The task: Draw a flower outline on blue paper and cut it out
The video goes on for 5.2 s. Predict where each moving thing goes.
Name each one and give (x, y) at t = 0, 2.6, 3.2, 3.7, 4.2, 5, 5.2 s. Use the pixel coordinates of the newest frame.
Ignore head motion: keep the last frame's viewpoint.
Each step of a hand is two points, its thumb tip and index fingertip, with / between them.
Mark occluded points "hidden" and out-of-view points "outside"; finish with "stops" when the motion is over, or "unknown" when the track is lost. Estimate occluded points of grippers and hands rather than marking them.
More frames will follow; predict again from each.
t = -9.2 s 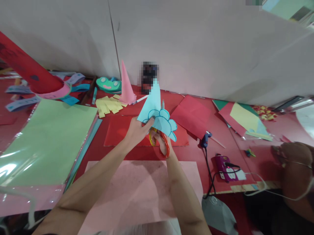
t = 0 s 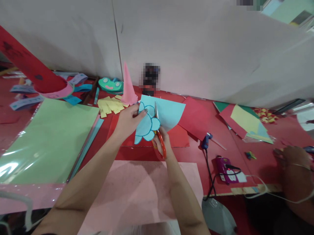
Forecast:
light blue paper with flower outline: (154, 117) (157, 114) (162, 114) (162, 109) (158, 109) (161, 112) (161, 112)
left hand: (145, 112)/(140, 117) (151, 115)/(149, 115) (163, 129)/(158, 129) (152, 117)/(152, 119) (151, 113)/(151, 120) (154, 118)/(153, 123) (154, 117)/(153, 122)

